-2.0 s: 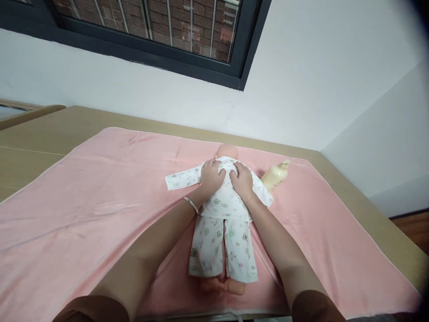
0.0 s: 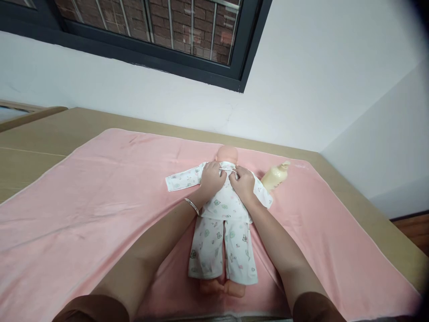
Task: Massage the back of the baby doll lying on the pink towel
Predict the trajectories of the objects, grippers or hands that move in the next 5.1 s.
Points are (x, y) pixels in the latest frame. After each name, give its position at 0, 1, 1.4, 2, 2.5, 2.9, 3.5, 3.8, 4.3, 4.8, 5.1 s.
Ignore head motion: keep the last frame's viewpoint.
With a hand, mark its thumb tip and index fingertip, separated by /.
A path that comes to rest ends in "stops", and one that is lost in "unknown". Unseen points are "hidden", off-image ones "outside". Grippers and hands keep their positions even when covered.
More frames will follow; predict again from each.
left hand: (221, 170)/(223, 171) (221, 170)/(223, 169) (222, 170)/(223, 168) (221, 171)/(223, 169) (221, 171)/(221, 165) (221, 169)/(217, 157) (220, 167)/(215, 154) (219, 167)/(218, 159) (222, 165)/(224, 159) (263, 163)/(277, 171) (273, 165)/(279, 162)
right hand: (234, 173)/(231, 170) (234, 173)/(230, 169) (234, 172)/(233, 168) (234, 173)/(231, 168) (234, 172)/(234, 166) (235, 170)/(238, 156) (229, 172)/(230, 163) (229, 170)/(229, 162) (255, 161)/(247, 153) (293, 163)/(284, 154) (287, 174)/(274, 166)

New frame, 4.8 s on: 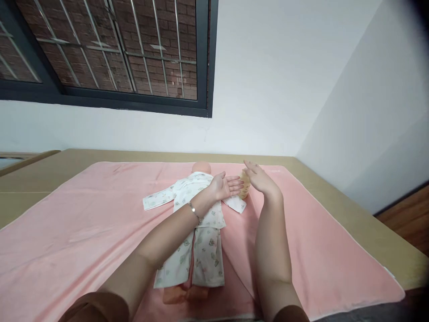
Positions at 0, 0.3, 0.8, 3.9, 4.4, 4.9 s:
left hand: (226, 173)/(240, 178) (235, 173)/(242, 170) (214, 190)/(223, 184) (171, 174)/(181, 167) (165, 171)/(177, 167) (166, 169)/(174, 165)
right hand: (246, 168)/(242, 162) (249, 179)/(239, 174) (235, 172)/(230, 171) (133, 211)/(153, 180) (148, 201)/(151, 184) (162, 199)/(160, 184)

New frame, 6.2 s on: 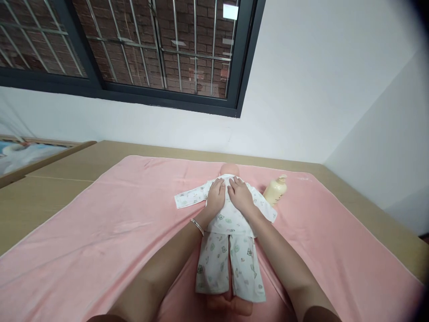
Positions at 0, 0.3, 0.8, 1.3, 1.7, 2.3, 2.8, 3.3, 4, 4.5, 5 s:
right hand: (229, 187)/(227, 180) (228, 187)/(227, 180) (228, 187)/(225, 181) (228, 188)/(226, 181) (232, 187)/(235, 188) (232, 186)/(236, 179) (233, 186)/(234, 186) (234, 186)/(232, 180) (235, 186)/(235, 179) (237, 188)/(236, 183) (237, 189)/(232, 181)

